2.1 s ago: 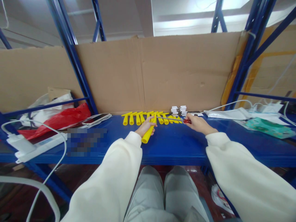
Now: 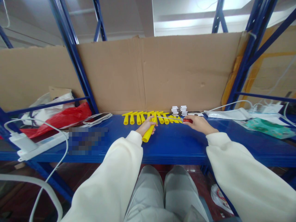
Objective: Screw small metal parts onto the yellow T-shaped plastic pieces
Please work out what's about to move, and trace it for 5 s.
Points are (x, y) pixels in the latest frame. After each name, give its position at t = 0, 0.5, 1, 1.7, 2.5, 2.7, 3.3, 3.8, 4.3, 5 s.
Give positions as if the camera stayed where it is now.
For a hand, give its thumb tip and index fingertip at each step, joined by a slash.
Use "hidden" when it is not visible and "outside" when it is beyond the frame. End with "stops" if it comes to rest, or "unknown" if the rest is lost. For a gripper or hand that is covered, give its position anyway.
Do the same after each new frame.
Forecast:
right hand: (184, 122)/(184, 120) (184, 121)/(184, 120) (185, 122)/(185, 121) (184, 123)/(185, 122) (184, 123)/(185, 122) (184, 122)/(184, 122) (183, 122)/(183, 123) (183, 123)/(185, 124) (183, 123)/(182, 125) (183, 123)/(186, 127)

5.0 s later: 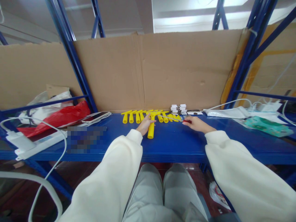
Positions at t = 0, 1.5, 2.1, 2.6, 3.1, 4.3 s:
yellow T-shaped plastic handle: (152, 126) (154, 124) (154, 126) (154, 126) (154, 125) (142, 113)
black and white card sleeve: (195, 113) (195, 113) (192, 111) (192, 110) (193, 97) (162, 114)
left hand: (156, 120)/(150, 111) (155, 117)/(150, 110) (154, 116)/(147, 111) (154, 116)/(148, 111) (151, 117)/(150, 117) (144, 108)/(142, 112)
right hand: (182, 122)/(185, 126) (197, 110)/(195, 112) (195, 113)/(200, 112) (195, 112)/(200, 110) (200, 96)/(203, 97) (170, 113)/(173, 114)

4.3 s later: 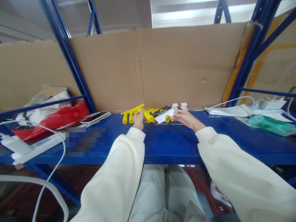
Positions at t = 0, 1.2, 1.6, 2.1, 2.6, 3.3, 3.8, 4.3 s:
yellow T-shaped plastic handle: (142, 113) (158, 115) (169, 126) (172, 127) (174, 127) (179, 127) (244, 111) (243, 113)
black and white card sleeve: (163, 114) (161, 114) (162, 112) (162, 113) (162, 117) (163, 117) (230, 96) (229, 101)
left hand: (144, 107)/(142, 111) (154, 110)/(154, 110) (152, 110)/(158, 111) (158, 110)/(158, 113) (159, 117)/(158, 114) (159, 115)/(158, 112) (159, 115)/(156, 112) (164, 117)/(162, 114)
right hand: (170, 113)/(174, 113) (167, 113)/(171, 115) (168, 113)/(172, 114) (170, 115)/(172, 114) (166, 119)/(172, 115) (170, 124)/(165, 123) (233, 106)/(226, 103) unknown

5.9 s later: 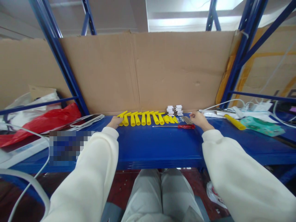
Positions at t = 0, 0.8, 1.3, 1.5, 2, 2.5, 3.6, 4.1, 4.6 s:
yellow T-shaped plastic handle: (121, 117) (123, 102) (134, 105) (136, 108) (150, 115) (151, 118) (152, 120) stops
left hand: (125, 117)/(124, 116) (125, 105)/(124, 101) (136, 102)/(136, 102) (139, 104)/(140, 103) (153, 116)/(151, 115) (153, 121)/(153, 119) (153, 122)/(154, 121) stops
right hand: (191, 117)/(188, 116) (192, 118)/(189, 118) (177, 123)/(178, 124) (177, 127)/(177, 127) (187, 125)/(186, 126) (188, 120)/(192, 120) (186, 120)/(191, 118) (186, 121)/(191, 121) (189, 121)/(190, 122)

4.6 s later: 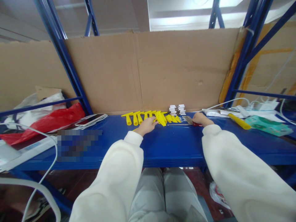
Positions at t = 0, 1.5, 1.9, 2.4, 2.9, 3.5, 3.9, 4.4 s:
yellow T-shaped plastic handle: (155, 120) (155, 120) (157, 122) (156, 123) (157, 124) (158, 125) (158, 125) (160, 126)
thin metal blade: hidden (190, 113) (169, 114) (164, 119) (166, 121) (169, 123) (170, 123) (173, 126)
left hand: (157, 122)/(157, 121) (157, 122)/(157, 121) (160, 124)/(160, 122) (159, 124)/(158, 124) (161, 125)/(160, 123) (163, 126)/(162, 120) (164, 126)/(168, 122) (167, 128)/(171, 123)
right hand: (192, 120)/(193, 121) (192, 115)/(192, 115) (170, 115)/(169, 116) (168, 125)/(162, 124) (166, 122)/(167, 121) (165, 126)/(169, 125) (166, 124)/(170, 125) (167, 120)/(171, 121)

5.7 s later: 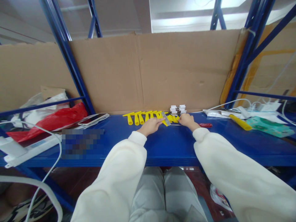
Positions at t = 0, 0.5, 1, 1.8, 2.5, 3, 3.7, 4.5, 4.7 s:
small yellow plastic cover plate: hidden (177, 118) (177, 116) (175, 119) (172, 118) (167, 123) (167, 124) (168, 126) (169, 127)
left hand: (161, 122)/(165, 118) (162, 123)/(166, 119) (163, 125)/(166, 121) (164, 126)/(167, 123) (164, 127)/(167, 122) (164, 127)/(164, 116) (164, 127)/(166, 117) (165, 128)/(167, 125) (165, 128)/(167, 125)
right hand: (180, 120)/(179, 119) (178, 120)/(178, 118) (181, 116)/(182, 115) (174, 117)/(174, 117) (170, 118)/(174, 118) (164, 121)/(171, 122) (165, 123)/(171, 123) (186, 122)/(182, 123) (185, 122)/(182, 124)

